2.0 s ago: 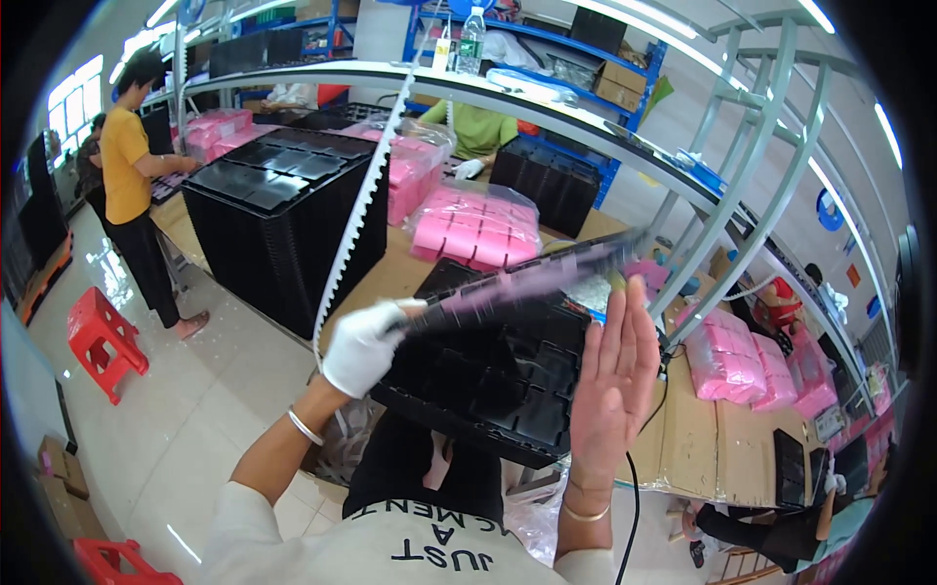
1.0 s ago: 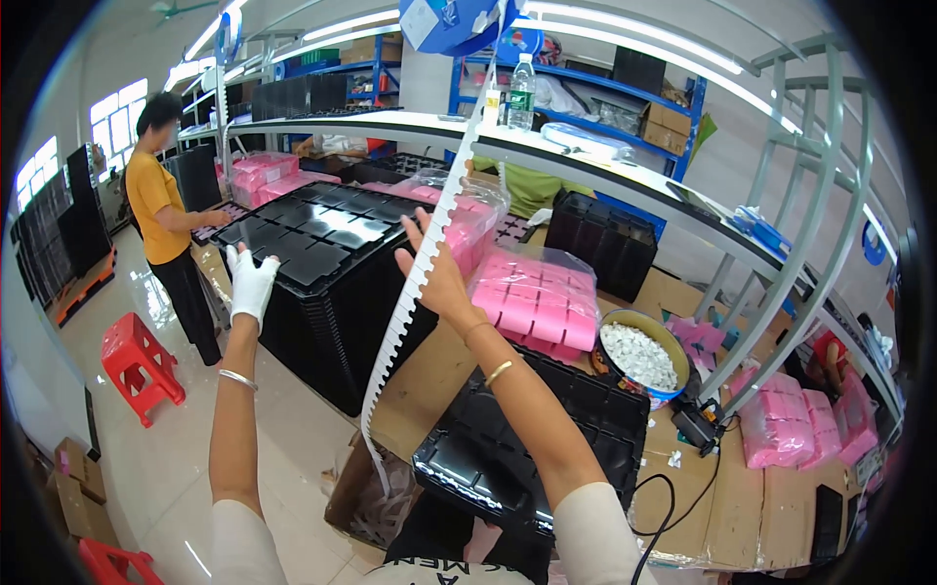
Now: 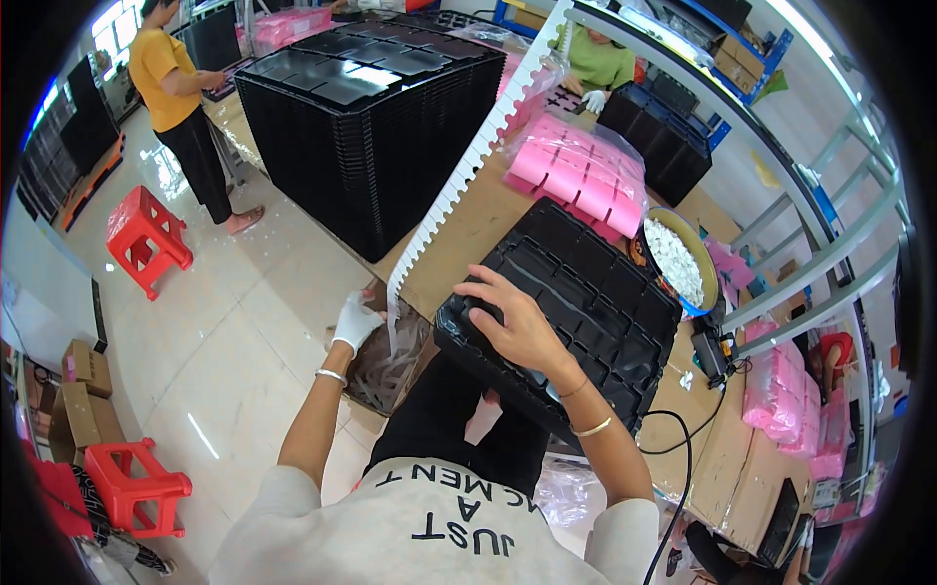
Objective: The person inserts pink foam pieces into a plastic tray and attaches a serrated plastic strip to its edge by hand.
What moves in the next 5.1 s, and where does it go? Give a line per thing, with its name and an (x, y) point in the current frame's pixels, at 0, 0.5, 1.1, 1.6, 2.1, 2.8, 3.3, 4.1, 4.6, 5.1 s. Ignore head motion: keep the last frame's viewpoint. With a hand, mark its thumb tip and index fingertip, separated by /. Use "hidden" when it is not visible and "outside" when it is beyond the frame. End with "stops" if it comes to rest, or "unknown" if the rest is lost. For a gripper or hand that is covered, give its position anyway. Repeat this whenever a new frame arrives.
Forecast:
white serrated strip: (468, 168) (486, 178) (455, 131) (377, 161) (354, 124) (465, 174) (472, 182) (542, 203) (416, 211) (469, 211)
small white paper tabs: hidden hidden (550, 243) (552, 227) (552, 229) (479, 338) (459, 373) (483, 322) (481, 322) (493, 392)
left hand: (384, 309)/(374, 295) (409, 324)/(412, 322) (409, 339)/(406, 333) (390, 367)/(385, 373) (403, 344)/(400, 342) (419, 334)/(416, 336) (447, 362)/(444, 363) (415, 377)/(405, 378) (424, 379)/(423, 372) (448, 380)/(441, 377)
right hand: (479, 312)/(463, 285) (457, 336)/(457, 328) (562, 244)/(565, 241) (563, 223)/(563, 223) (559, 220)/(562, 221) (491, 336)/(493, 332) (470, 370)/(473, 361) (497, 316)/(500, 317) (492, 316)/(497, 314) (505, 388)/(509, 383)

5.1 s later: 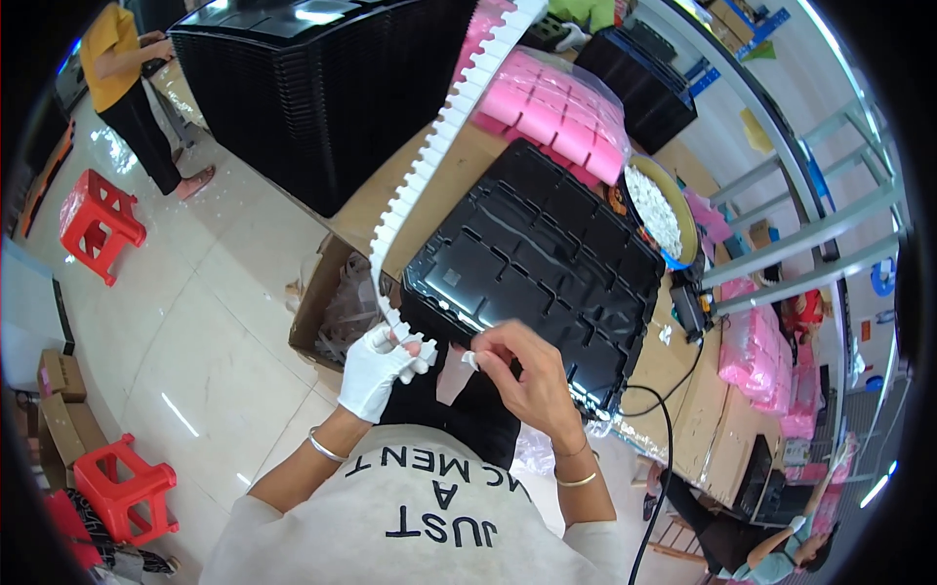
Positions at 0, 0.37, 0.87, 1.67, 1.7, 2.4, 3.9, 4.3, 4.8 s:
white serrated strip: (432, 154) (474, 190) (534, 215) (444, 157) (447, 158) (548, 212) (325, 47) (333, 35) (557, 32)
small white paper tabs: (470, 360) (499, 393) (526, 413) (588, 384) (588, 385) (584, 402) (633, 262) (635, 259) (657, 247)
left hand: (417, 344)/(408, 341) (480, 377)/(476, 370) (486, 375)/(483, 378) (445, 378)/(441, 374) (446, 378)/(442, 373) (506, 377)/(500, 370) (320, 297)/(321, 296) (332, 287)/(334, 288) (305, 274)/(298, 259)
right hand: (482, 355)/(487, 349) (507, 392)/(511, 378) (537, 410)/(544, 405) (601, 377)/(606, 376) (601, 377)/(605, 377) (593, 402)/(599, 403) (644, 261)/(644, 262) (642, 256)/(646, 256) (666, 251)/(666, 248)

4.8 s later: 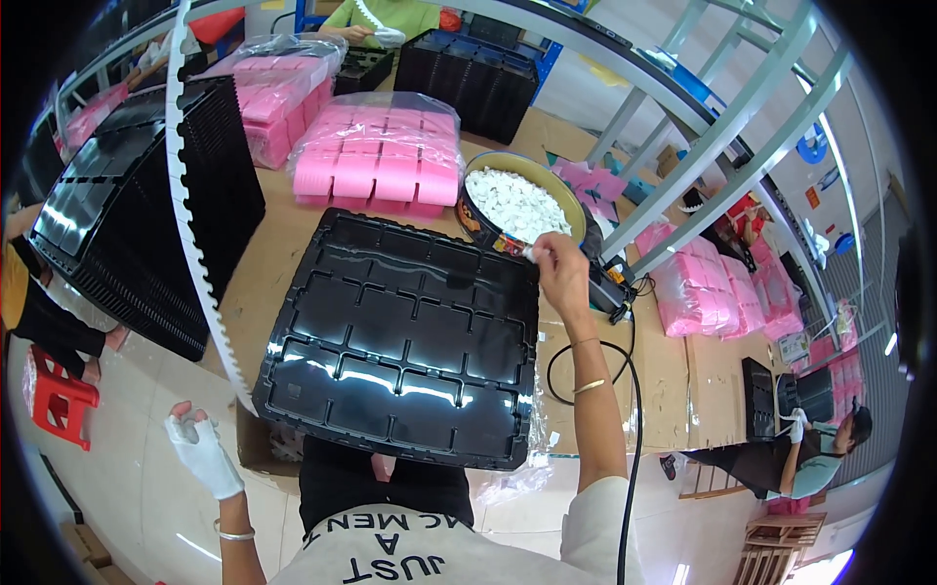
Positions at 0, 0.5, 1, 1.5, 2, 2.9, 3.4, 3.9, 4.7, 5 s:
pink foam sheet: hidden (370, 156) (382, 157) (380, 150) (395, 260) (412, 338) (417, 341) (409, 336) stops
left hand: (203, 416)/(193, 406) (311, 202)/(309, 194) (311, 179)/(305, 167) (306, 150)/(308, 152) (299, 267)/(304, 255) (288, 373)/(299, 368) (297, 341)/(292, 323) (364, 239)/(334, 202) (309, 361)/(284, 293) (288, 383)/(287, 306)
right hand: (542, 252)/(541, 250) (551, 213)/(551, 215) (454, 204)/(451, 183) (466, 169)/(469, 166) (504, 296)/(502, 289) (507, 423)/(506, 416) (522, 414)/(522, 403) (503, 275)/(532, 253) (499, 422)/(545, 374) (508, 442)/(537, 373)

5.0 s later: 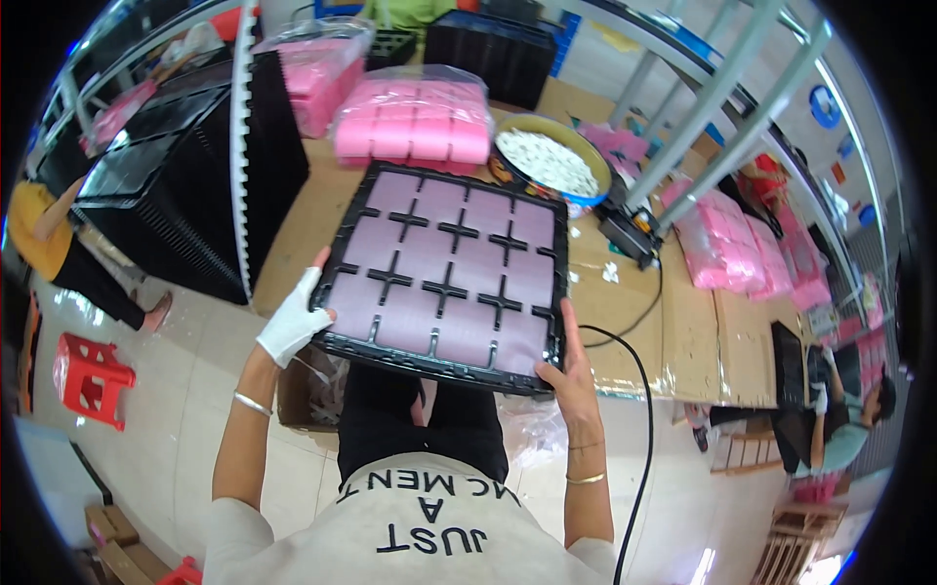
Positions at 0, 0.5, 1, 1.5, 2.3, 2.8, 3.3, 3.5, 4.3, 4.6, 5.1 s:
black plastic tray: (445, 275) (452, 269) (138, 116) (150, 138) (159, 137) stops
white serrated strip: (240, 154) (240, 154) (240, 154) (240, 154) (240, 154) (264, 197) (283, 188) (296, 165) (215, 224) (247, 193) (334, 115)
small white paper tabs: hidden hidden hidden hidden hidden hidden hidden hidden (394, 191) (392, 191) (380, 239)
left hand: (330, 318)/(330, 248) (402, 367)/(413, 307) (118, 306)/(113, 305) (113, 186)/(115, 195) (113, 217)/(98, 217) (301, 370)/(300, 353) (305, 368)/(316, 376) (318, 369)/(327, 378) (310, 376)/(310, 384) (317, 373)/(318, 378) (307, 361)/(318, 365)
right hand: (541, 370)/(566, 302) (569, 354)/(565, 300) (568, 305)/(601, 198) (358, 116)/(352, 87) (243, 134)/(227, 93) (258, 305)/(248, 301) (340, 380)/(341, 369) (345, 381)/(346, 370) (400, 182)/(402, 178) stops

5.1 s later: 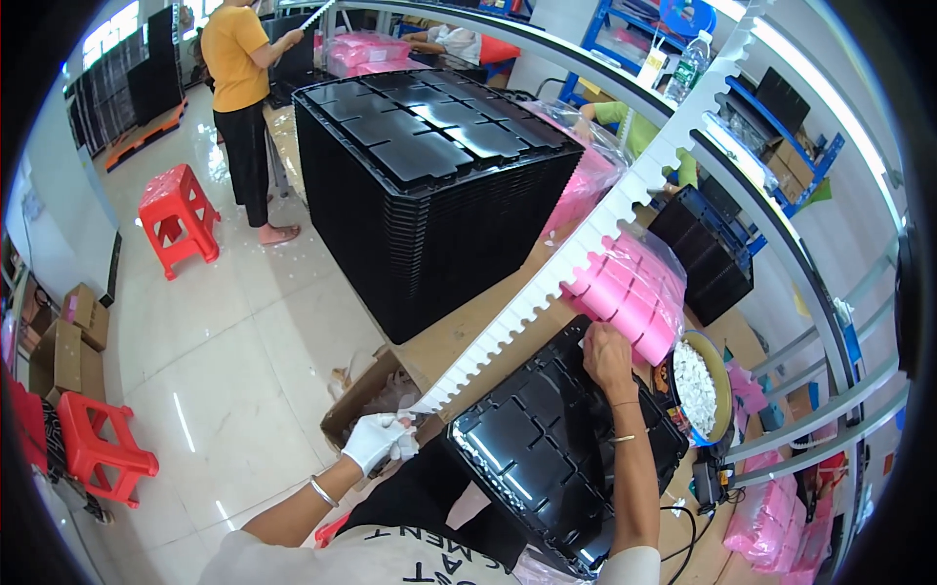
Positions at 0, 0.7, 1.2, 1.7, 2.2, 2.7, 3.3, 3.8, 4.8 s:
white serrated strip: (586, 241) (541, 286) (471, 298) (514, 310) (393, 280) (534, 332) (547, 327) (594, 389) (624, 427)
small white paper tabs: (555, 381) (497, 457) (450, 494) (487, 433) hidden hidden hidden hidden (476, 541)
left hand: (409, 419)/(413, 426) (425, 434)/(427, 439) (442, 456)/(442, 463) (417, 460)/(414, 457) (403, 443)/(404, 432) (413, 435)/(412, 430) (417, 435)/(416, 432) (426, 443)/(423, 441) (468, 490)/(467, 485)
right hand: (591, 331)/(594, 335) (507, 456)/(509, 455) (460, 495)/(466, 491) (502, 431)/(504, 430) (477, 417)/(481, 411) (470, 409)/(478, 401) (464, 410)/(471, 402) (463, 492)/(469, 494) (488, 540)/(483, 538)

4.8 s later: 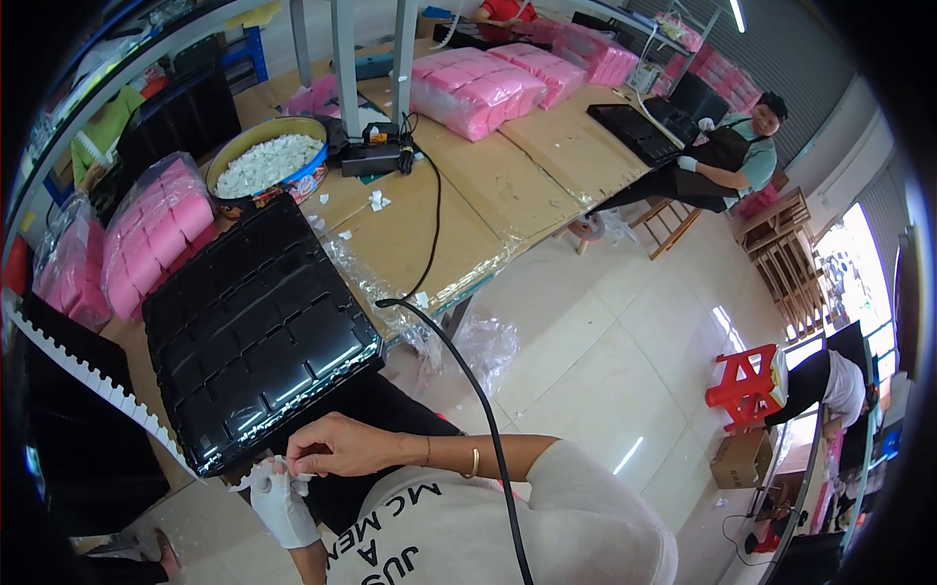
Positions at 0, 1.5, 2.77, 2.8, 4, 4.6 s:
white serrated strip: (103, 388) (136, 419) (125, 431) (125, 431) (136, 426) (157, 328)
small white paper tabs: (300, 480) (329, 409) (349, 345) (349, 345) (351, 344) (346, 331)
left hand: (272, 462)/(271, 458) (296, 453)/(310, 453) (273, 471)/(273, 472) (272, 472)/(273, 472) (257, 442)/(273, 439) (322, 333)/(317, 323)
right hand: (299, 468)/(300, 470) (342, 392)/(335, 386) (346, 331)/(342, 327) (346, 331)/(340, 327) (349, 336)/(343, 328) (346, 322)/(348, 314)

